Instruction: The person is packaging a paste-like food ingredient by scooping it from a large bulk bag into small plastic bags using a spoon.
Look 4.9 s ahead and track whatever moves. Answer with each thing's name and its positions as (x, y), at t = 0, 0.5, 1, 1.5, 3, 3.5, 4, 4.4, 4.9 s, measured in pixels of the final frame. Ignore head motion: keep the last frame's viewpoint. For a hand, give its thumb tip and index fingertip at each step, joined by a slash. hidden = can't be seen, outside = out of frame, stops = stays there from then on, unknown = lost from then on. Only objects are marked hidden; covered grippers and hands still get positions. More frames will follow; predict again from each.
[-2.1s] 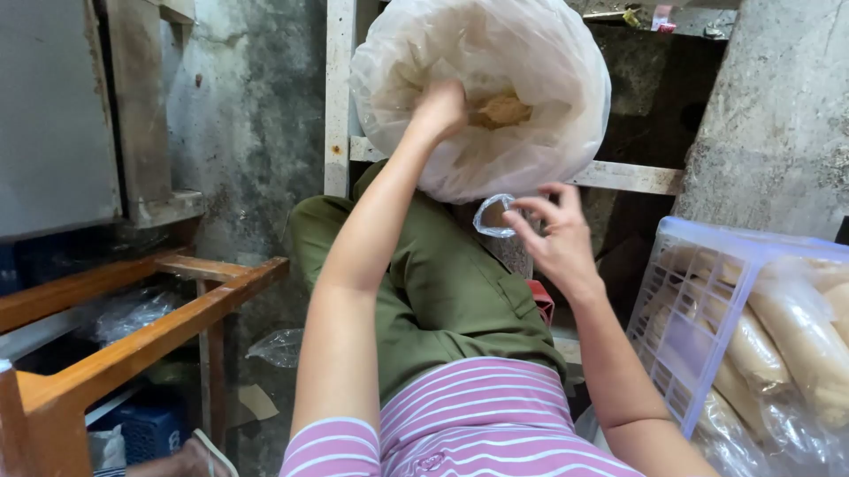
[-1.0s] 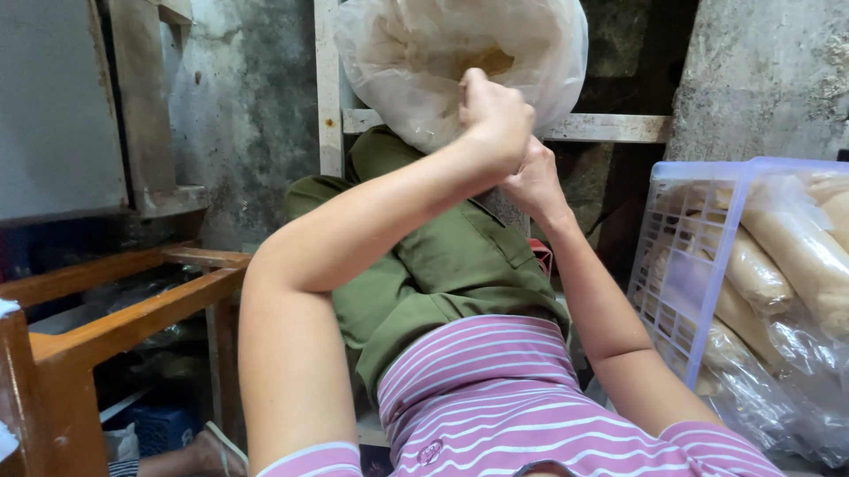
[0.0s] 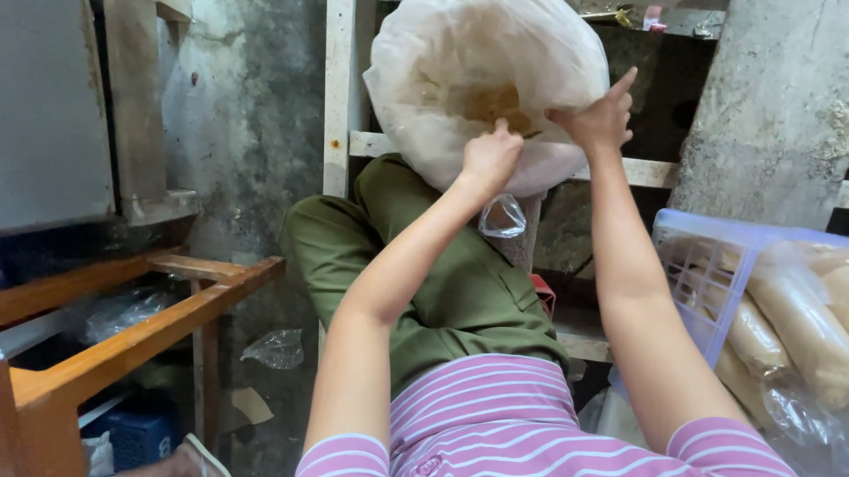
large white plastic bulk bag: (486, 90) (494, 92) (500, 80) (503, 83) (505, 89) (505, 89) (505, 89) (505, 89) (510, 95)
metal spoon: (527, 135) hidden hidden hidden (468, 105) (476, 153) (485, 134) (491, 122) (497, 109)
small clear plastic bag: (501, 217) (501, 217) (501, 217) (501, 217) (501, 217) (524, 205) (537, 227) (522, 217) (514, 185)
left hand: (506, 148)/(506, 148) (486, 140)/(492, 143) (470, 111)/(497, 82) (471, 134)/(469, 137) (445, 117)/(446, 113) (432, 155)/(454, 152) (521, 193)/(521, 193) (491, 143)/(484, 142) (474, 127)/(474, 105)
right hand: (544, 110)/(640, 69) (584, 91)/(592, 85) (601, 47)/(610, 46) (605, 50)/(608, 17) (580, 159)/(583, 145) (532, 200)/(527, 180) (527, 214)/(521, 188) (529, 219)/(522, 198) (537, 134)/(618, 132)

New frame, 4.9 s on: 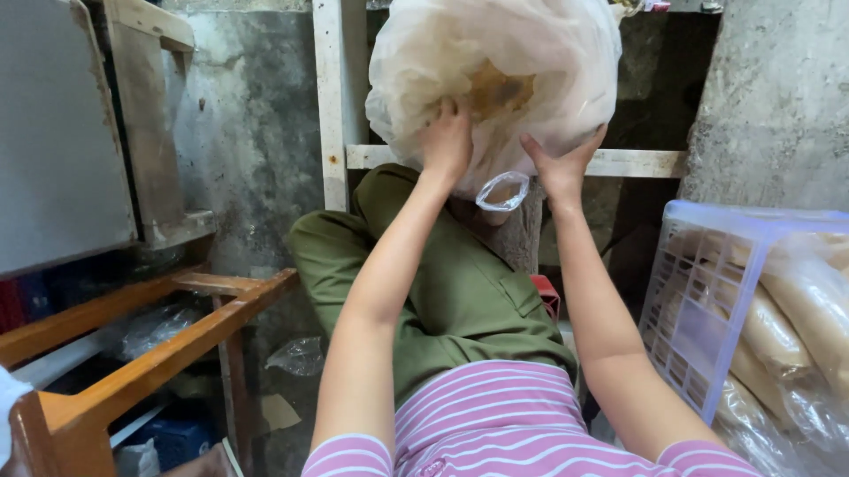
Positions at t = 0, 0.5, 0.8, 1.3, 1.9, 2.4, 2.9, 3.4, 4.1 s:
large white plastic bulk bag: (494, 87) (498, 86) (492, 85) (478, 89) (478, 89) (478, 89) (478, 89) (486, 80) (478, 78)
metal spoon: (480, 103) (479, 109) (481, 115) (461, 107) (448, 148) (454, 128) (458, 112) (462, 99) (471, 114)
small clear plastic bag: (501, 195) (501, 195) (501, 195) (501, 195) (484, 182) (476, 213) (469, 239) (482, 203) (482, 203)
left hand: (459, 123)/(456, 102) (461, 113)/(465, 100) (467, 118)/(467, 109) (456, 120)/(444, 116) (392, 153)/(425, 149) (492, 171)/(484, 169) (440, 122)/(437, 123) (453, 127)/(450, 114) (455, 126)/(465, 115)
right hand: (521, 126)/(607, 115) (531, 128)/(604, 111) (525, 124)/(596, 102) (530, 138)/(544, 117) (502, 177)/(485, 155) (488, 188)/(481, 162) (472, 260)/(459, 232) (503, 131)/(590, 120) (510, 138)/(574, 102)

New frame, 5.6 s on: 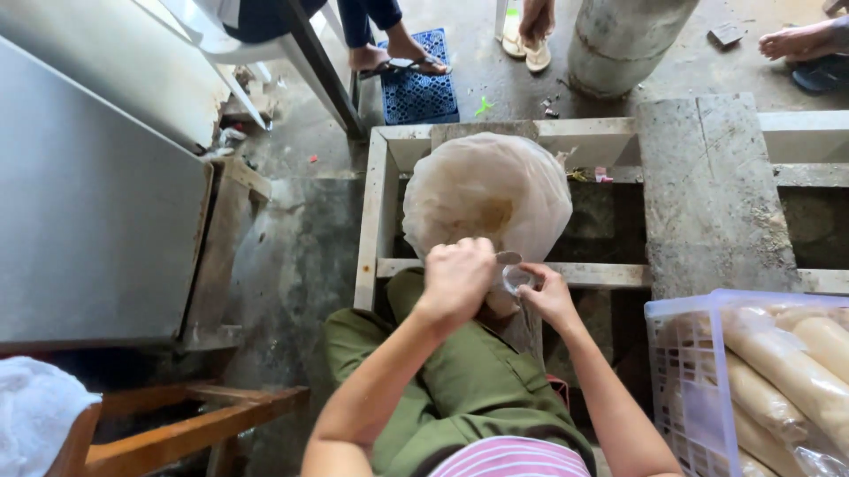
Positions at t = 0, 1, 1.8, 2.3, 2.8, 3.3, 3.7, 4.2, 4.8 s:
large white plastic bulk bag: (487, 201) (487, 201) (487, 201) (487, 201) (487, 201) (495, 204) (498, 205) (515, 122) (501, 196)
metal spoon: (501, 258) (517, 270) (469, 256) (476, 261) (389, 226) (404, 207) (415, 195) (402, 144) (413, 208)
small clear plastic bag: (513, 282) (513, 301) (500, 313) (504, 323) (508, 313) stops
left hand: (483, 257)/(479, 260) (502, 296)/(498, 296) (483, 281)/(483, 284) (487, 287)/(487, 287) (424, 234)/(409, 243) (439, 211)/(418, 226) (446, 215)/(430, 215) (434, 175)/(424, 172) (444, 226)/(418, 225)
right hand: (518, 288)/(517, 264) (518, 291)/(521, 280) (511, 302)/(507, 296) (511, 307)/(508, 301) (537, 275)/(558, 246) (518, 219)/(587, 202) (528, 225)/(580, 211) (558, 174)/(602, 139) (545, 227)/(571, 209)

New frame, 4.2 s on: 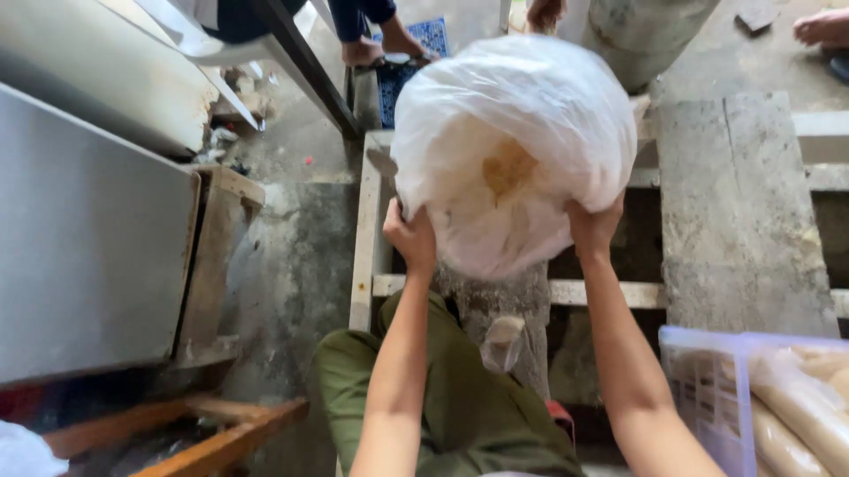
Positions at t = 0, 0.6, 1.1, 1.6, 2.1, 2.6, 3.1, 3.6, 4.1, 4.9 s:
large white plastic bulk bag: (513, 156) (500, 229) (501, 229) (503, 230) (499, 225) (479, 218) (477, 240) (480, 240) (514, 228) (502, 259)
metal spoon: (385, 172) (402, 235) (477, 267) (487, 265) (478, 260) (479, 259) (479, 259) (480, 258) (481, 243) (457, 249)
left hand: (422, 207)/(411, 203) (436, 257)/(408, 253) (477, 300)/(470, 281) (475, 292)/(477, 282) (469, 287)/(471, 279) (455, 234)/(461, 224) (460, 250)/(462, 244) (474, 274)/(486, 269) (459, 264)/(472, 258) (429, 271)/(448, 261)
right hand: (565, 201)/(618, 163) (551, 250)/(580, 230) (556, 250)/(582, 234) (555, 253)/(580, 241) (556, 236)/(585, 214) (548, 208)/(567, 162) (536, 215)/(555, 179) (534, 220)/(553, 182) (574, 220)/(590, 211) (580, 301)/(580, 305)

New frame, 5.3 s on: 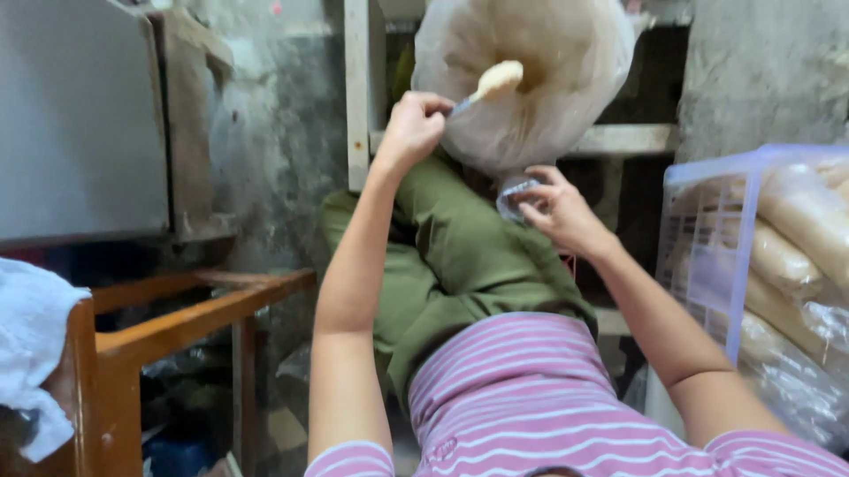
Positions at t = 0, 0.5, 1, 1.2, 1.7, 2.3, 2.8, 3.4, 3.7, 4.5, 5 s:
large white plastic bulk bag: (523, 73) (523, 73) (523, 73) (523, 73) (523, 73) (523, 73) (518, 73) (501, 51) (491, 48) (507, 57) (507, 57)
metal spoon: (475, 97) (476, 106) (471, 150) (474, 157) (488, 168) hidden hidden (470, 100) (471, 107) (468, 87) (481, 90)
small clear plastic bag: (519, 199) (525, 173) (513, 182) (513, 182) (512, 193) (510, 207) (491, 199) (491, 199) (491, 199) (475, 192) (521, 163)
left hand: (432, 123)/(459, 115) (428, 128)/(452, 118) (419, 151)/(447, 155) (427, 155)/(452, 159) (442, 160)/(463, 170) (522, 153)/(522, 153) (477, 127)/(476, 133) (449, 122)/(463, 108) (453, 122)/(469, 109) (438, 102)/(455, 89) (448, 105)/(459, 95)
right hand: (521, 207)/(514, 201) (546, 170)/(521, 150) (532, 167)/(517, 157) (536, 170)/(516, 167) (533, 180)/(519, 160) (535, 207)/(519, 185) (550, 92)/(609, 88) (540, 63)/(587, 25) (533, 56)/(577, 10) (479, 186)/(477, 185) (542, 155)/(525, 137)

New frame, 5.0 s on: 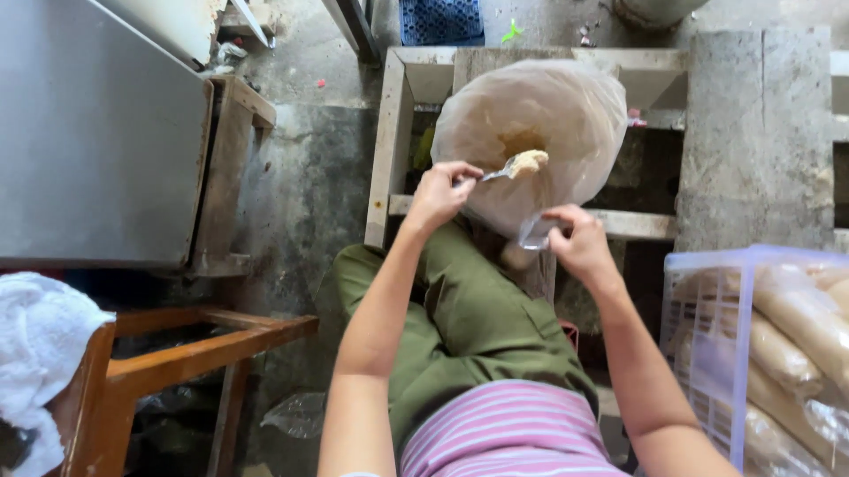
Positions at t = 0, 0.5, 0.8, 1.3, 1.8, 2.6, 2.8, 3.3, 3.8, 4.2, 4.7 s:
metal spoon: (504, 172) (504, 218) (513, 225) (529, 235) (507, 198) (543, 212) (546, 214) (533, 192) (516, 192) (519, 192) (511, 197)
small clear plastic bag: (533, 236) (514, 228) (519, 227) (529, 224) (527, 234) (526, 267) (527, 264) (526, 269) (529, 271) (525, 276) (520, 275)
left hand: (474, 181)/(485, 174) (486, 209)/(486, 209) (533, 216)/(524, 215) (510, 232)/(510, 230) (480, 216)/(480, 214) (523, 243)/(518, 245) (523, 246)/(518, 247) (522, 234)/(513, 213) (488, 228)/(501, 214) (490, 230)/(504, 218) (485, 234)/(496, 223)
right hand: (555, 231)/(540, 214) (538, 223)/(527, 200) (534, 233)/(531, 212) (546, 228)/(538, 202) (547, 236)/(542, 212) (533, 276)/(528, 255) (532, 268)/(528, 261) (541, 274)/(527, 258) (553, 273)/(535, 256) (545, 284)/(528, 266) (552, 250)/(542, 266)

